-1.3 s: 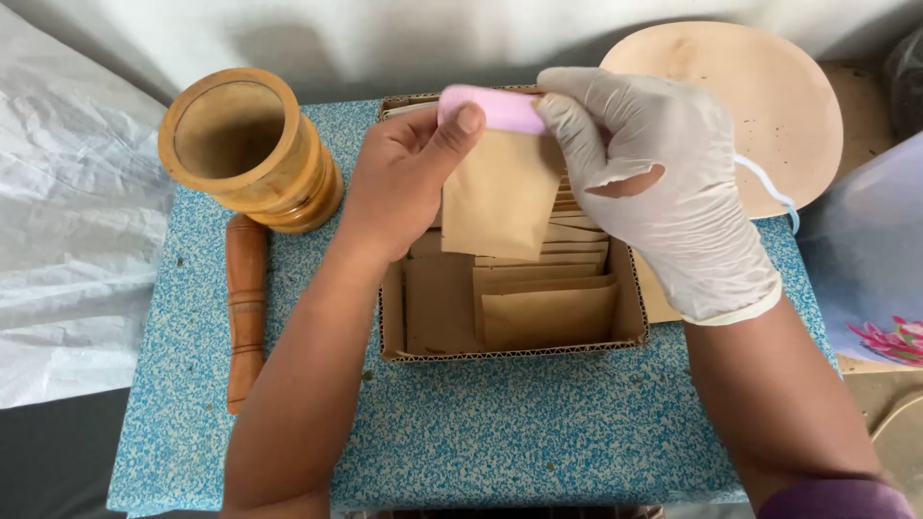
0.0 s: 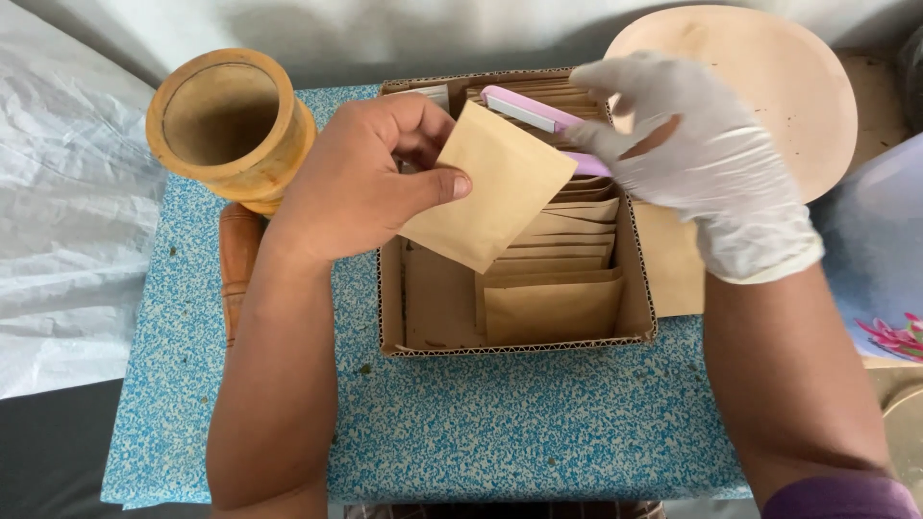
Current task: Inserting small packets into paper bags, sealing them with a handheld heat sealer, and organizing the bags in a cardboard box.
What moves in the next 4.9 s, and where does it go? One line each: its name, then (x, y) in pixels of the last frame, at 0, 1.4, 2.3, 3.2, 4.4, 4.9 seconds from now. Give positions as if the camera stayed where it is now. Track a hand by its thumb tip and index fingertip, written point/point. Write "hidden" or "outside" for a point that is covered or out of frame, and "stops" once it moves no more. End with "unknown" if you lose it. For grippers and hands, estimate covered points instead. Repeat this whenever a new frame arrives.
brown paper bag: (487, 187) (539, 254) hidden hidden hidden hidden
row of brown paper bags: (555, 234) (555, 234) (541, 220) (536, 224) (544, 217) (539, 216)
left hand: (466, 182)/(459, 163) (485, 233)/(499, 249) (488, 249)/(493, 211) (497, 316)/(471, 209) (456, 121)/(498, 124) (471, 152)/(503, 162)
right hand: (563, 127)/(577, 79) (586, 249)/(551, 233) (559, 312)/(552, 269) (574, 271)/(594, 274) (555, 303)/(539, 199) (567, 286)/(541, 204)

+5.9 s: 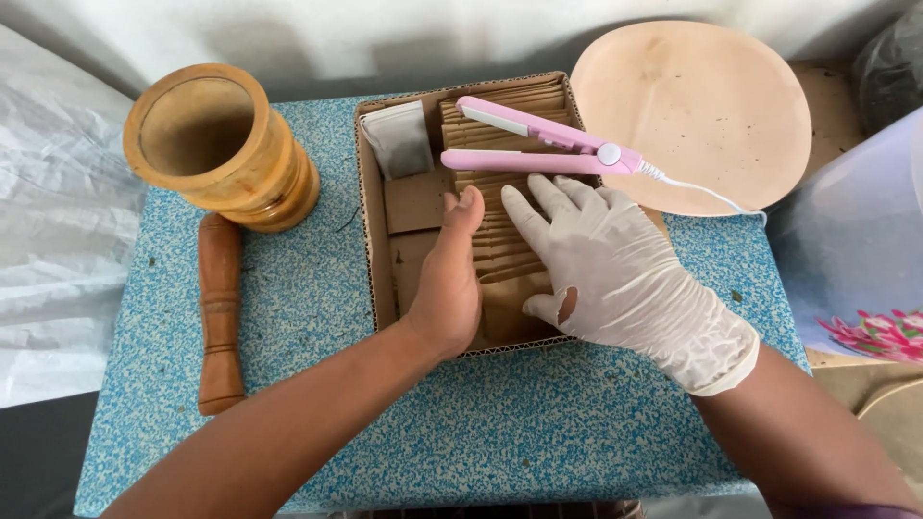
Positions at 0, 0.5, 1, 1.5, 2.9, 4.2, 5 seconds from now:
left hand: (468, 194)/(457, 195) (475, 196)/(458, 193) (431, 217)/(434, 205) (451, 217)/(446, 203) (493, 309)/(519, 265) (482, 302)/(480, 281) (490, 307)/(489, 253)
right hand: (533, 308)/(511, 191) (537, 306)/(513, 194) (555, 304)/(518, 197) (550, 306)/(518, 200) (573, 260)/(574, 245) (585, 270)/(601, 258) (580, 281)/(589, 229)

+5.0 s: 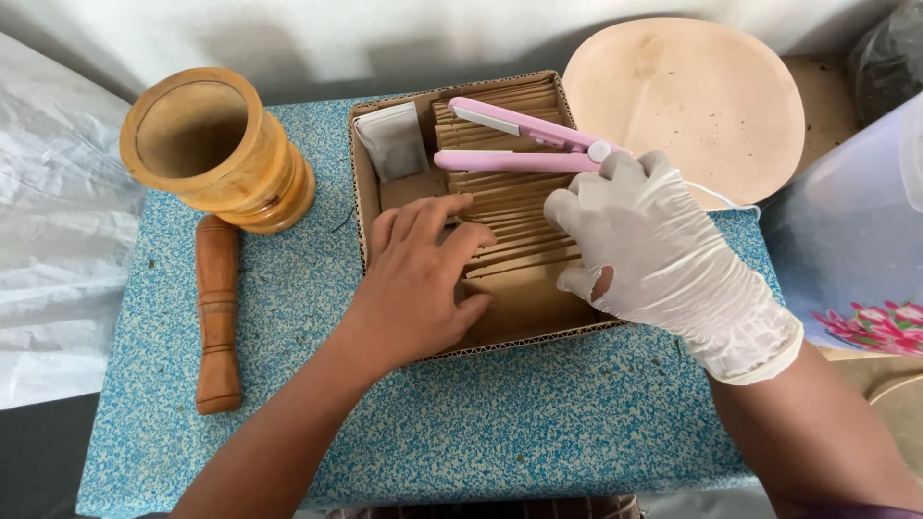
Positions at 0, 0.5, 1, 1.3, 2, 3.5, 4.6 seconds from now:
left hand: (485, 301)/(483, 247) (470, 287)/(496, 239) (481, 290)/(492, 225) (498, 284)/(487, 202) (510, 320)/(493, 195) (380, 126)/(369, 111) (373, 81)/(377, 104)
right hand: (574, 274)/(582, 223) (566, 245)/(569, 238) (562, 259)/(576, 225) (538, 270)/(544, 220) (530, 304)/(508, 199) (466, 152)/(470, 131) (446, 106)/(443, 96)

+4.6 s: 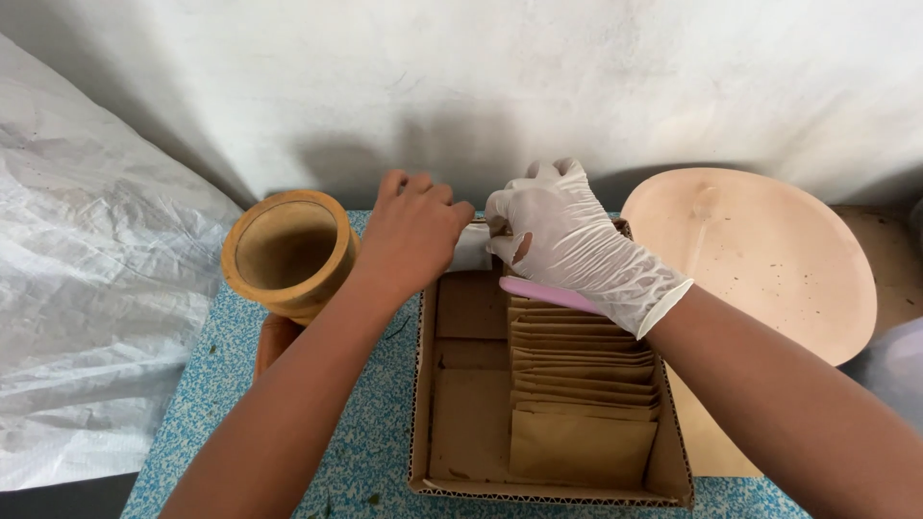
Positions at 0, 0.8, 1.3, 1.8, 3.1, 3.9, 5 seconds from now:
pink heat sealer: (577, 300) (577, 300) (577, 300) (577, 300) (577, 300) (623, 282) (619, 311)
small white sachet: hidden hidden (482, 227) (497, 224) (581, 357) (560, 345) (554, 346)
left hand: (445, 216)/(445, 236) (446, 242)/(450, 214) (443, 237)/(449, 226) (441, 242)/(444, 218) (559, 353)/(535, 349) (533, 339)/(517, 352) (536, 339)/(514, 342)
right hand: (509, 242)/(507, 234) (507, 227)/(499, 226) (499, 212)/(490, 204) (510, 228)/(506, 198) (625, 348)/(617, 307) (636, 307)/(615, 249) (630, 326)/(601, 297)

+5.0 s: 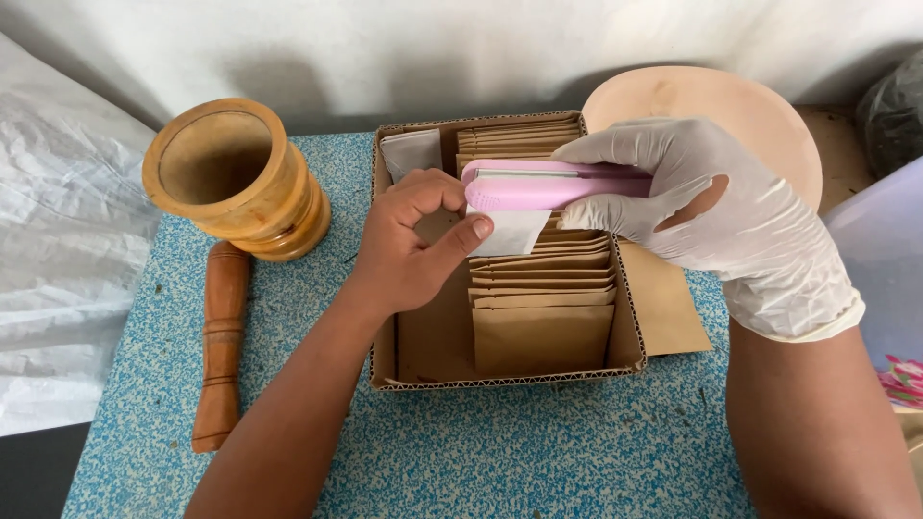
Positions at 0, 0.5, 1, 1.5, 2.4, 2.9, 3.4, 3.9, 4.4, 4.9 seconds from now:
pink heat sealer: (570, 183) (569, 187) (561, 199) (532, 213) (514, 192) (512, 204) (509, 207) (501, 204) (499, 205) (492, 201)
small white sachet: (506, 228) (507, 230) (500, 236) (480, 251) (457, 234) (454, 239) (448, 241) (438, 237) stops
left hand: (487, 220)/(466, 229) (487, 221)/(463, 230) (493, 258)/(467, 172) (471, 224)/(472, 211) (447, 190)/(451, 217) (442, 187)/(439, 224) (449, 191)/(444, 220) (430, 188)/(426, 217) (423, 185)/(427, 211) (422, 181)/(420, 213)
right hand: (582, 196)/(552, 174) (579, 199)/(547, 177) (590, 198)/(548, 209) (551, 212)/(574, 240) (511, 202)/(523, 192) (495, 234)/(483, 137) (489, 228)/(514, 190) (480, 229)/(487, 152) (494, 223)/(491, 131) (501, 213)/(494, 158)

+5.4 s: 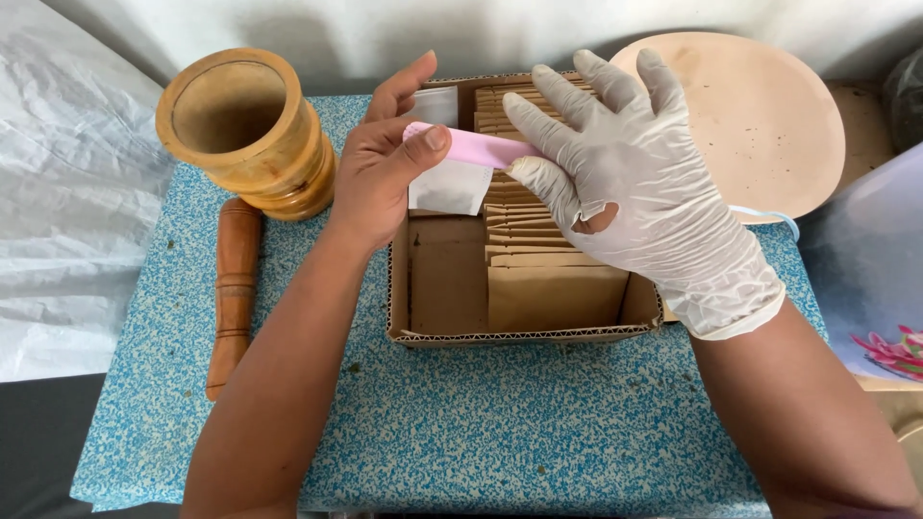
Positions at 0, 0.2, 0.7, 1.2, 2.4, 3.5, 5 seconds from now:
right hand: (520, 164)/(512, 108) (524, 164)/(516, 107) (515, 206)/(517, 109) (569, 175)/(525, 107) (574, 169)/(514, 91) (582, 169)/(500, 91) (578, 155)/(499, 88)

